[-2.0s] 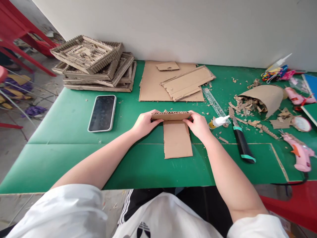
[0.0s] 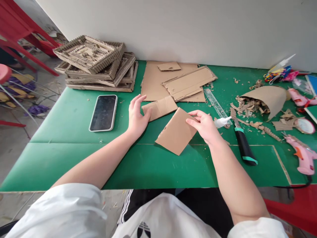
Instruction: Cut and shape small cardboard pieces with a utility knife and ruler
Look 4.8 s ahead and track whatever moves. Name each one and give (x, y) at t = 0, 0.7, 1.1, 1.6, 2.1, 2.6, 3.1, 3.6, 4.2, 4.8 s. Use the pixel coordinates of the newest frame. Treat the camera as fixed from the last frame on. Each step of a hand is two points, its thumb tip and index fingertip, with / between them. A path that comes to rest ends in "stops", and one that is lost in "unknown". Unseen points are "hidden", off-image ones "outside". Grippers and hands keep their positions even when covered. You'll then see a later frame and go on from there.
small flat cardboard rectangle: (177, 132) (172, 130) (181, 137) stops
small white glue bottle with yellow label: (221, 122) (221, 122) (220, 123) (218, 114) stops
black and teal utility knife: (243, 141) (243, 141) (243, 141) (243, 141) (242, 138) (210, 146) (194, 138) (194, 137) (238, 114) (240, 109)
clear plastic ruler: (216, 105) (216, 105) (216, 105) (216, 105) (216, 105) (216, 105) (216, 105) (216, 105) (219, 109) (226, 100)
left hand: (150, 109)/(147, 97) (160, 119)/(164, 118) (161, 125)/(163, 125) (174, 151)/(178, 131) (180, 155)/(181, 134) (184, 154)/(186, 136) (183, 152)/(186, 140) (183, 152)/(185, 141) (184, 151)/(182, 138) (181, 153)/(182, 136)
right hand: (185, 119)/(186, 116) (207, 122)/(207, 119) (214, 126)/(226, 116) (211, 118)/(218, 112) (242, 145)/(248, 136) (215, 154)/(209, 139) (200, 143)/(193, 131) (200, 144)/(192, 131) (226, 126)/(233, 120) (233, 119)/(237, 117)

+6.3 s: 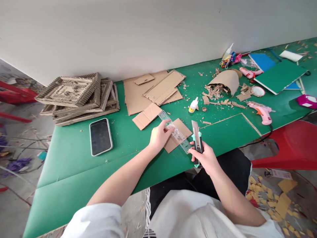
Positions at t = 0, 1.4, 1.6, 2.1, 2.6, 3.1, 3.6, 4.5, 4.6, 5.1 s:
small white glue bottle with yellow label: (194, 106) (194, 106) (194, 106) (194, 106) (194, 106) (194, 106) (194, 106) (194, 106) (194, 106) (196, 91)
black and teal utility knife: (197, 141) (220, 131) (205, 134) (190, 120) (193, 117) (191, 120) (211, 123) (218, 99) (209, 95) (207, 76)
left hand: (173, 128)/(171, 121) (186, 145)/(179, 129) (185, 146)/(178, 129) (181, 150)/(176, 131) stops
right hand: (189, 149)/(191, 144) (219, 127)/(213, 132) (203, 132)/(200, 137) (187, 117)/(184, 123) (191, 116)/(185, 118) (187, 117)/(184, 117) (211, 118)/(207, 124) (202, 107)/(209, 102) (195, 106)/(202, 98) (197, 90)/(202, 85)

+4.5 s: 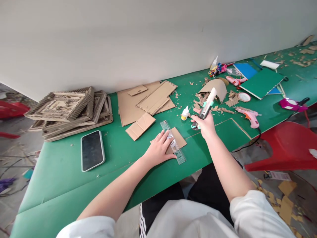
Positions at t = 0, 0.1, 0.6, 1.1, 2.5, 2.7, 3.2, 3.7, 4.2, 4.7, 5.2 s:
small white glue bottle with yellow label: (185, 114) (185, 114) (187, 99) stops
black and teal utility knife: (206, 107) (198, 103) (195, 86) (191, 89) (226, 105) (228, 105) (225, 109) (222, 109) (221, 107) stops
right hand: (192, 115)/(198, 110) (185, 115)/(192, 107) (187, 99)/(191, 94) (184, 96)/(190, 95) (235, 104)/(221, 94) (232, 106)/(222, 94) (239, 101)/(221, 105) (232, 103)/(219, 102) (230, 103)/(220, 101) (230, 103)/(219, 101) (228, 102)/(217, 102)

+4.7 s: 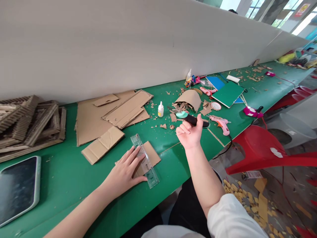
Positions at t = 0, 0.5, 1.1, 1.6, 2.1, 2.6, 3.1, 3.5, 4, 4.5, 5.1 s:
black and teal utility knife: (190, 119) (189, 119) (183, 122) (182, 125) (169, 142) (160, 157) (170, 145) (169, 146) (168, 148) (168, 149) (160, 156)
left hand: (146, 178)/(144, 155) (146, 178)/(144, 155) (147, 179)/(145, 155) (150, 178)/(144, 156) (153, 175)/(145, 154) stops
right hand: (199, 113)/(187, 113) (197, 113)/(186, 114) (195, 112)/(181, 117) (182, 120)/(175, 119) (159, 144)/(156, 133) (155, 156)/(148, 148) (164, 146)/(162, 136) (162, 148)/(161, 137) (161, 151)/(160, 140) (160, 151)/(159, 140) (153, 156)/(148, 147)

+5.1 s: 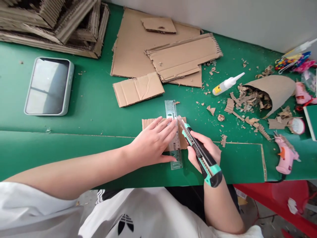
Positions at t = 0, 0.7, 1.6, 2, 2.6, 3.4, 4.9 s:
black and teal utility knife: (201, 154) (192, 157) (193, 158) (200, 163) (199, 159) (196, 155) (192, 167)
left hand: (177, 161)/(178, 127) (179, 151)/(178, 127) stops
right hand: (189, 145)/(190, 132) (183, 148)/(183, 136) (184, 148)/(184, 136) (189, 151)/(188, 139) (188, 147)/(189, 135) (186, 145)/(185, 133) (183, 157)/(183, 147)

